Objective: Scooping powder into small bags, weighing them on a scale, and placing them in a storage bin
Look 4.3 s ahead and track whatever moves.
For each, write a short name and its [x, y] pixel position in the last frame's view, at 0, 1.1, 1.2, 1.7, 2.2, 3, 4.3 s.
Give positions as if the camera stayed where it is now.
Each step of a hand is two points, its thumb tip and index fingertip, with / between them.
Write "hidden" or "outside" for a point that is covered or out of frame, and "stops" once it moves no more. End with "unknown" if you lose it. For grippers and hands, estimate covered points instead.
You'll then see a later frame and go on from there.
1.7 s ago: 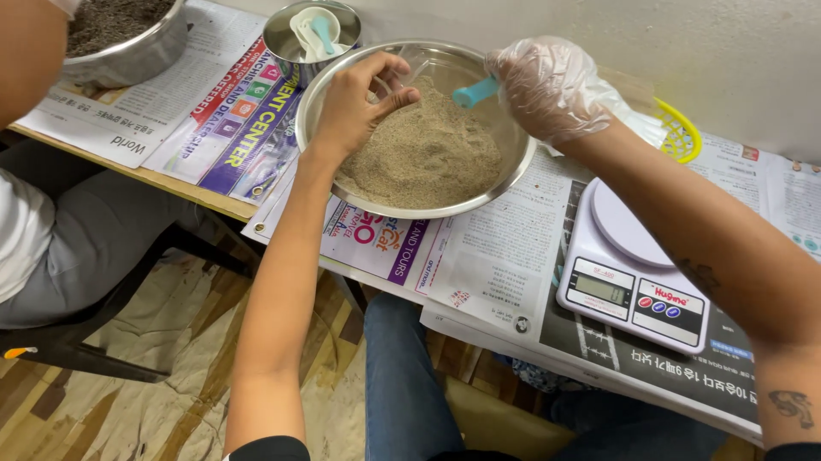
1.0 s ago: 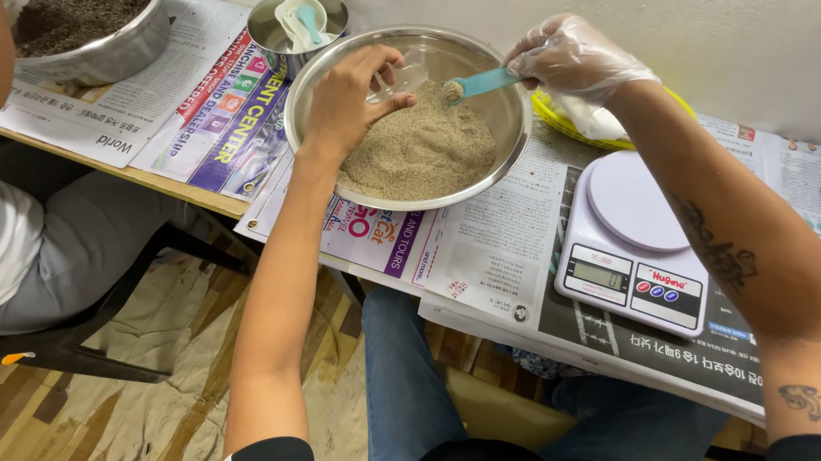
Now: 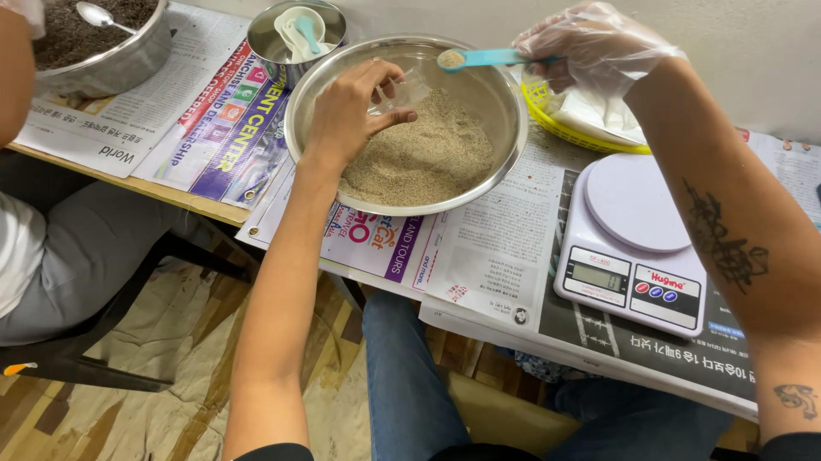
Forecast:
light blue measuring spoon: [484, 58] [435, 35] [469, 16] [469, 163] stops
small clear plastic bag: [403, 90] [389, 70] [384, 69] [425, 73] [680, 132] [675, 184] [669, 196]
left hand: [417, 123]/[402, 85] [399, 81]/[396, 49] [392, 71]/[385, 62] [420, 27]/[448, 40] [702, 139]/[701, 90] [673, 195]/[674, 178] [655, 182]/[646, 186]
right hand: [517, 51]/[523, 57] [473, 21]/[461, 14] [504, 15]/[496, 1] [482, 139]/[491, 134] [713, 141]/[718, 132] [679, 191]/[686, 180] [690, 198]/[709, 176]

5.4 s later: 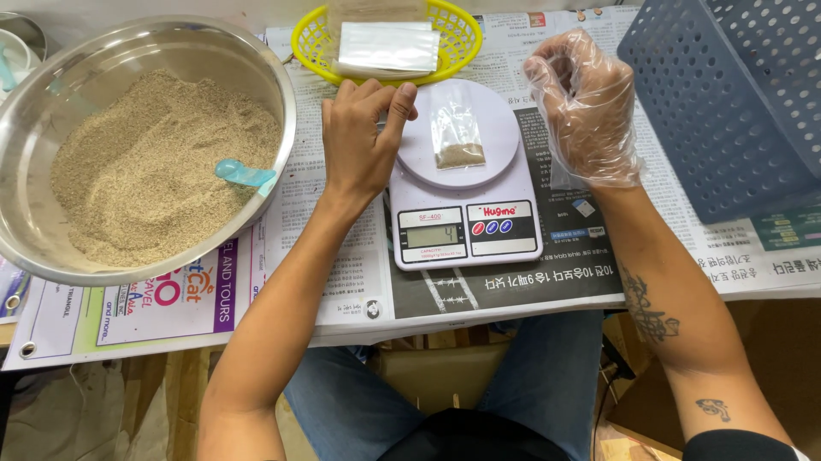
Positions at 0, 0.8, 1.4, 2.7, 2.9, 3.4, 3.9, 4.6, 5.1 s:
light blue measuring spoon: [245, 175] [245, 175] [245, 175] [218, 121] [250, 119] [127, 32] [123, 111] [229, 18] [146, 35]
small clear plastic bag: [455, 131] [455, 131] [455, 109] [104, 83] [114, 83] [127, 88] [123, 81] [106, 81] [121, 91]
left hand: [412, 88]/[413, 121] [433, 108]/[413, 121] [466, 132]/[452, 90] [152, 134]/[99, 74] [149, 130]/[110, 77] [163, 144]/[134, 98] [166, 142]/[140, 97] [123, 142]/[90, 84] [151, 150]/[123, 108]
right hand: [533, 57]/[539, 66] [488, 108]/[483, 90] [474, 98]/[472, 84] [257, 82]/[244, 93] [298, 92]/[293, 98] outside [108, 67]/[117, 79] outside/[255, 3] outside/[148, 6]

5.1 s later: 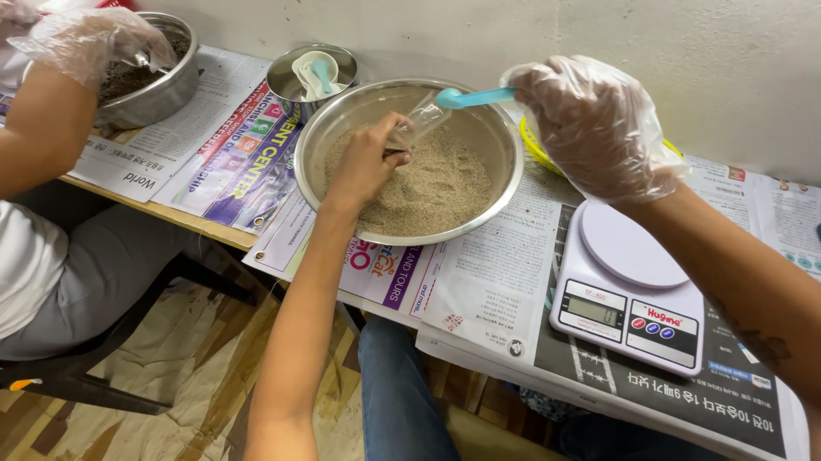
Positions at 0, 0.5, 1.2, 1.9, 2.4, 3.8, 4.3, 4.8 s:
light blue measuring spoon: [476, 97] [425, 145] [468, 162] [453, 208] stops
small clear plastic bag: [419, 120] [424, 130] [373, 97] [609, 124] [711, 173] [670, 221] [660, 234] [653, 237]
left hand: [410, 162]/[414, 131] [416, 172]/[428, 148] [386, 136]/[379, 105] [604, 139]/[611, 130] [699, 203]/[692, 179] [650, 227]/[647, 218] [638, 221]/[631, 220] [627, 228]/[630, 197]
right hand: [540, 69]/[522, 89] [450, 120]/[463, 143] [505, 148]/[524, 154] [608, 159]/[612, 144] [715, 183]/[722, 174] [671, 223]/[675, 218] [676, 226]/[676, 222] [668, 232]/[674, 231]

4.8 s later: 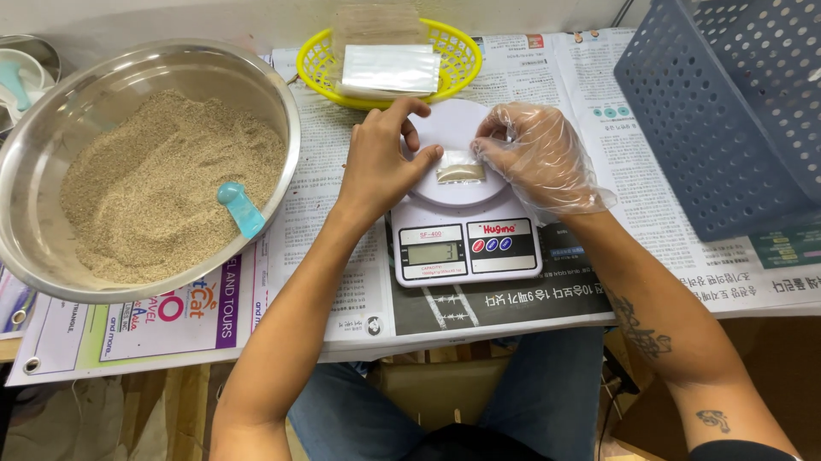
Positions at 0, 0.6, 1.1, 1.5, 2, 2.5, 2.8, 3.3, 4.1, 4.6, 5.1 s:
small clear plastic bag: [458, 156] [453, 149] [453, 149] [453, 149] [455, 151] [470, 135] [489, 114] outside [725, 28] [679, 54] [689, 56]
left hand: [438, 152]/[427, 117] [417, 101]/[409, 98] [416, 103]/[409, 97] [419, 120]/[412, 99] [434, 136]/[430, 96] [460, 125]/[436, 87] [506, 142]/[492, 128] outside/[807, 17] outside/[700, 14] [660, 10]/outside [651, 2]/[680, 3]
right hand: [473, 143]/[480, 138] [507, 96]/[514, 107] [508, 98]/[512, 108] [511, 100]/[503, 108] [474, 134]/[484, 92] [457, 141]/[457, 126] [502, 137]/[501, 120] outside [721, 54]/[718, 40] [658, 82]/[664, 75] [672, 78]/[681, 89]

